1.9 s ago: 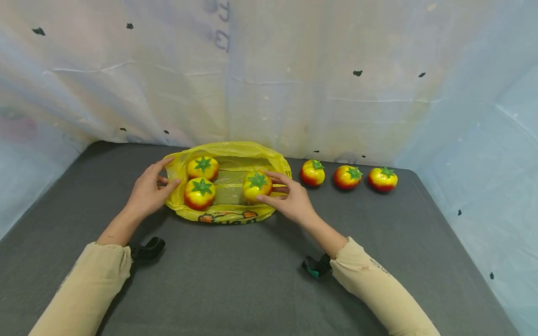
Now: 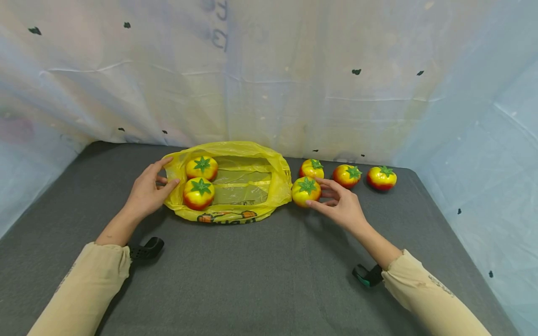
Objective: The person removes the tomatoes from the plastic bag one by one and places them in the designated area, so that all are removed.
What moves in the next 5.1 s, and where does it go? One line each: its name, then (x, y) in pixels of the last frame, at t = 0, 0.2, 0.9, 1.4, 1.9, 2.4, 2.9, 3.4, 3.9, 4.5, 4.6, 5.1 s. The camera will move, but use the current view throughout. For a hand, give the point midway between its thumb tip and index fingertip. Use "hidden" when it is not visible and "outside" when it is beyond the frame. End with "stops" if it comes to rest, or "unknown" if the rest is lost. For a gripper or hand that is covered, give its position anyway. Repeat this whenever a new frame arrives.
right hand: (308, 192) (308, 195) (310, 201) (313, 199) (317, 198) (321, 188) (315, 181) (301, 181) (285, 182) (262, 186) (258, 186) (243, 189)

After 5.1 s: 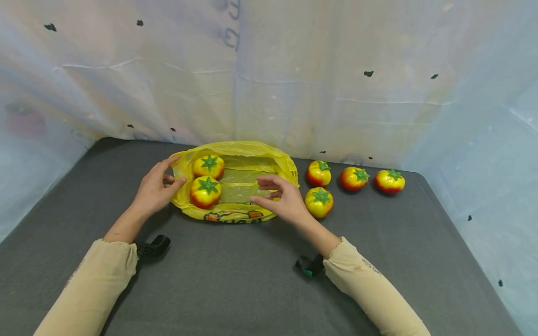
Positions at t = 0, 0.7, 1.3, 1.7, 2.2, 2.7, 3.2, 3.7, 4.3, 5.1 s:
yellow-red tomato: (205, 191) (205, 191) (205, 191) (205, 191) (211, 191) (221, 197) (241, 196) (254, 197) (273, 190) (305, 176)
right hand: (250, 189) (226, 191) (208, 189) (204, 189) (210, 189) (220, 195) (239, 195) (254, 195) (274, 189) (306, 176)

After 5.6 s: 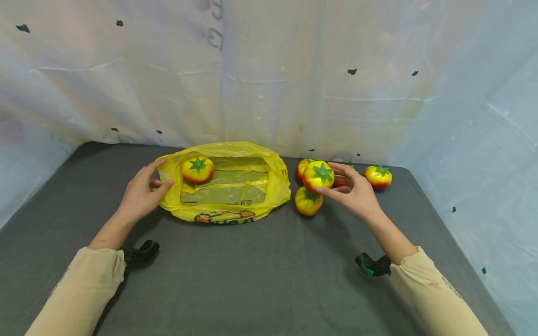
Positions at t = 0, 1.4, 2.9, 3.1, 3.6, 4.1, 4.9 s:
yellow-red tomato: (319, 176) (343, 196) (343, 202) stops
right hand: (319, 176) (344, 195) (353, 185) (351, 178) (325, 167) (294, 163) (258, 161)

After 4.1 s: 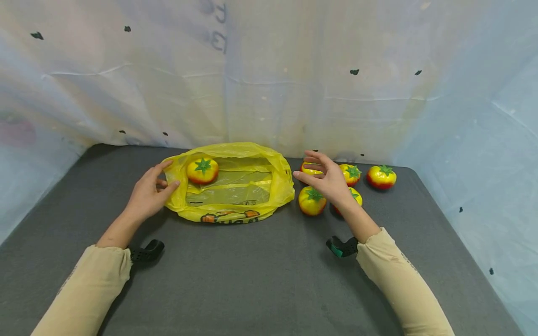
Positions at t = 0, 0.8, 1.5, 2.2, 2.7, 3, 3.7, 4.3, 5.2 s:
yellow-red tomato: (203, 171) (203, 171) (203, 171) (203, 171) (203, 171) (203, 170) (201, 171) (202, 179) (221, 183)
right hand: (297, 163) (262, 162) (235, 164) (215, 167) (207, 167) (205, 167) (202, 168) (204, 175) (223, 180)

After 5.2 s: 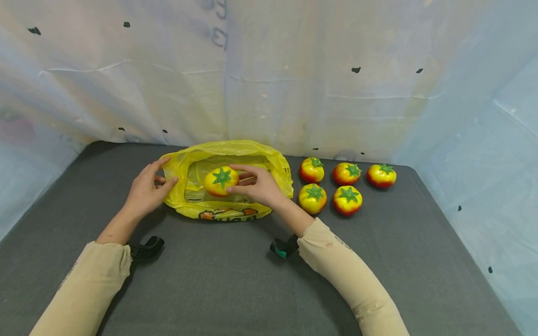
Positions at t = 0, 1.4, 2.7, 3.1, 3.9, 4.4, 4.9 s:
yellow-red tomato: (221, 181) (250, 196) (296, 187) (314, 184) (344, 183) (358, 183) (373, 182)
right hand: (224, 178) (255, 193) (303, 186) (321, 182) (353, 182) (366, 183) (383, 181)

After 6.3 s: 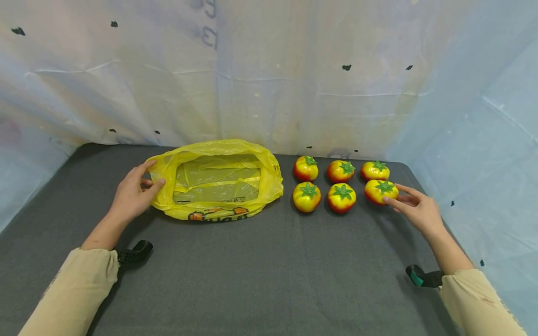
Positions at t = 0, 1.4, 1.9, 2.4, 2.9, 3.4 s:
right hand: (389, 191) (394, 192) (393, 178) (373, 177) (352, 179) unknown

